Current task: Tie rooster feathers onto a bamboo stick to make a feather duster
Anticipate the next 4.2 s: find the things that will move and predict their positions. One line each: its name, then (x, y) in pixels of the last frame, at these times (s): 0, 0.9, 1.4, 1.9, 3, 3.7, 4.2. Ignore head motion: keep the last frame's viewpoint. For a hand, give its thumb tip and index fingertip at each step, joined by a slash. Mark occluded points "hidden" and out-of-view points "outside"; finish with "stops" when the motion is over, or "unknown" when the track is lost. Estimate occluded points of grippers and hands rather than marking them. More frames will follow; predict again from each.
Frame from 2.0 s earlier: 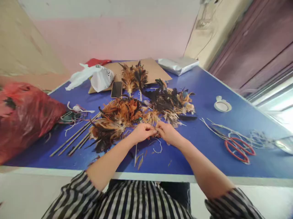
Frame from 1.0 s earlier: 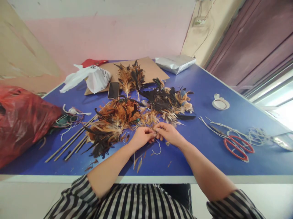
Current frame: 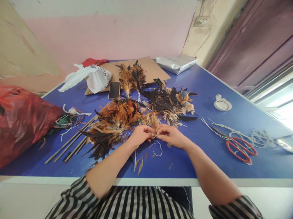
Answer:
left hand: (157, 136)/(155, 133) (154, 134)/(158, 134) (154, 135)/(157, 136) (150, 136)/(151, 140) (154, 135)/(152, 133) (125, 131)/(125, 132) (120, 129)/(117, 136)
right hand: (158, 136)/(158, 137) (158, 135)/(154, 134) (159, 136)/(157, 135) (161, 135)/(161, 135) (175, 119)/(173, 116) (173, 120)/(172, 118) (171, 121)/(171, 119)

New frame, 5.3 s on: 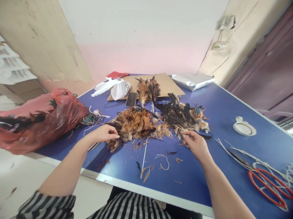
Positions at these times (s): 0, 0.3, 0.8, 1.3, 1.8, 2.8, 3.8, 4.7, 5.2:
small bunch of tan feathers: hidden hidden hidden hidden hidden (169, 119) (165, 133) (182, 128) (178, 127)
long dark feather: hidden hidden (146, 160) (149, 148) (153, 113) hidden hidden hidden hidden
left hand: (119, 136)/(118, 138) (118, 129)/(115, 129) (146, 147)/(148, 147) (141, 135)/(143, 137) (146, 115)/(146, 109) (153, 123)/(154, 121) (165, 131)/(166, 131) (164, 140)/(163, 141) (171, 136)/(169, 141)
right hand: (183, 135)/(182, 134) (186, 134)/(185, 132) (195, 131)/(195, 130) (179, 133)/(180, 134) (187, 130)/(189, 134) (173, 120)/(174, 124) (170, 134)/(169, 134) (187, 122)/(188, 123) (183, 122)/(183, 124)

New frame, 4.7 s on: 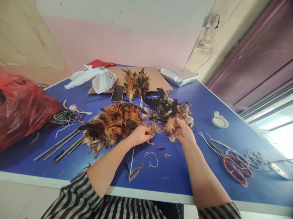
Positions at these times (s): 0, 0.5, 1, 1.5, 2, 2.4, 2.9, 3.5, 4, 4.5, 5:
small bunch of tan feathers: (171, 124) (167, 124) (159, 127) (157, 128) (154, 123) (147, 119) (151, 122) (151, 124) (157, 123) (150, 128) (158, 120)
left hand: (153, 137)/(153, 138) (161, 134)/(159, 139) (161, 132)/(161, 135) (159, 132)/(160, 134) (155, 128)/(154, 129) (151, 124)/(150, 128) (154, 126)/(155, 125) (154, 127)/(154, 128) (138, 113)/(138, 116) (147, 119)/(148, 121) (152, 123)/(152, 126)
right hand: (176, 118)/(176, 119) (172, 118)/(172, 120) (164, 122)/(163, 122) (162, 123)/(161, 124) (167, 121)/(168, 121) (158, 125)/(156, 124) (154, 129)/(154, 130) (152, 131)/(153, 136) (159, 129)/(160, 133) (153, 133)/(154, 138) (164, 124)/(163, 129)

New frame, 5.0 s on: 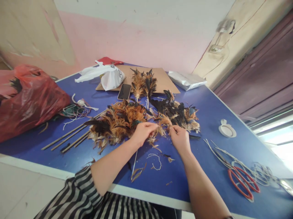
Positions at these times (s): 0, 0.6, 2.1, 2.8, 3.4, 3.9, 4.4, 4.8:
small bunch of tan feathers: (164, 122) (149, 123) (169, 117) (154, 122) (154, 121) (150, 117) (137, 113) (141, 117)
left hand: (159, 125)/(158, 127) (158, 124)/(161, 123) (152, 119)/(154, 118) (161, 128)/(162, 128) (160, 127)/(161, 127) (156, 123)/(156, 122) (143, 118)/(143, 118) (146, 122)/(147, 122)
right hand: (170, 128)/(169, 132) (159, 130)/(156, 132) (175, 125)/(173, 127) (162, 131)/(158, 131) (160, 134)/(160, 132) (166, 130)/(166, 130) (160, 134)/(157, 134) (157, 134)/(159, 137)

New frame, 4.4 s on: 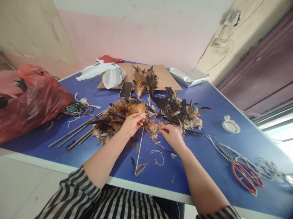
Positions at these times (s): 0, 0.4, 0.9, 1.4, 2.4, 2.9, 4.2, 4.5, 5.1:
small bunch of tan feathers: (139, 110) (143, 114) (149, 116) (152, 120) (151, 119) (143, 112) (152, 122) (152, 122) (155, 124)
left hand: (145, 115)/(146, 115) (149, 119)/(149, 119) (153, 123)/(155, 122) (155, 127)/(157, 126) (153, 125)/(154, 124) (145, 118)/(146, 117) (156, 127)/(155, 128) (156, 127)/(154, 129) (158, 129)/(157, 131)
right hand: (162, 131)/(160, 130) (160, 131)/(161, 134) (166, 130)/(166, 130) (166, 127)/(167, 129) (159, 131)/(157, 131) (166, 130)/(165, 134) (159, 132)/(158, 131) (157, 133)/(156, 133) (158, 133)/(157, 134)

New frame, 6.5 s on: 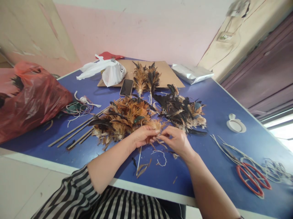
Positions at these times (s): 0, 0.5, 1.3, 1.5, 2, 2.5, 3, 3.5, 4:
small bunch of tan feathers: (155, 126) (153, 122) (154, 119) (152, 120) (136, 109) (135, 108) (139, 109) (150, 115) (154, 121)
left hand: (161, 133)/(160, 134) (160, 128)/(160, 126) (160, 127)/(159, 130) (160, 128)/(159, 129) (143, 112)/(144, 112) (142, 111)/(143, 112) (145, 114)/(146, 115) (154, 122)/(156, 122) (157, 130)/(158, 132)
right hand: (159, 136)/(161, 138) (158, 132)/(157, 133) (159, 130)/(157, 131) (158, 131)/(156, 133) (172, 117)/(171, 117) (153, 104)/(156, 106) (159, 101)/(160, 104) (160, 125)/(161, 124) (159, 129)/(156, 121)

